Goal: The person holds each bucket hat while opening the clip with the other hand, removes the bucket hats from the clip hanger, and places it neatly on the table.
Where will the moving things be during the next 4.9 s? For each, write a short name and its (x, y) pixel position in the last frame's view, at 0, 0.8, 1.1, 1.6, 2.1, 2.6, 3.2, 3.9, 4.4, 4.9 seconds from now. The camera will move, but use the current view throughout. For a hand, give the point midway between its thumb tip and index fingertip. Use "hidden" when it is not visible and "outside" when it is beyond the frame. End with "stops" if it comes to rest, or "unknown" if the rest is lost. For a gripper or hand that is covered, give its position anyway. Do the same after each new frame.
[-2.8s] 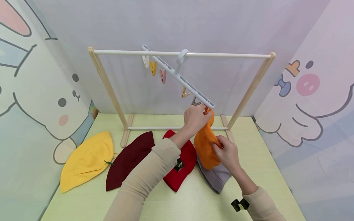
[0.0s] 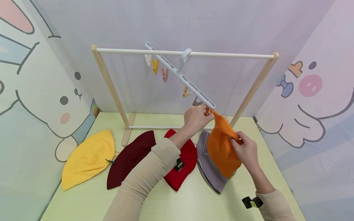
orange bucket hat: (223, 147) (231, 146) (235, 146) (244, 145) (253, 145) (261, 146) (256, 152) (252, 155) (253, 156) (255, 156)
right hand: (234, 139) (244, 138) (248, 138) (260, 136) (271, 136) (279, 136) (272, 142) (266, 146) stops

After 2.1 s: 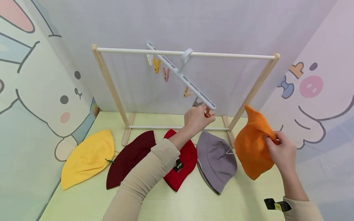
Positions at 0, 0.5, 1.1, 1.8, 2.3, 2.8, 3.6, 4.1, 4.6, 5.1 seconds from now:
orange bucket hat: (254, 146) (262, 147) (257, 153) (253, 156) (253, 156) (255, 156) (253, 159) stops
right hand: (272, 137) (280, 137) (272, 143) (267, 146) (269, 147) (270, 147) (266, 148) (271, 152) (275, 157) (277, 161)

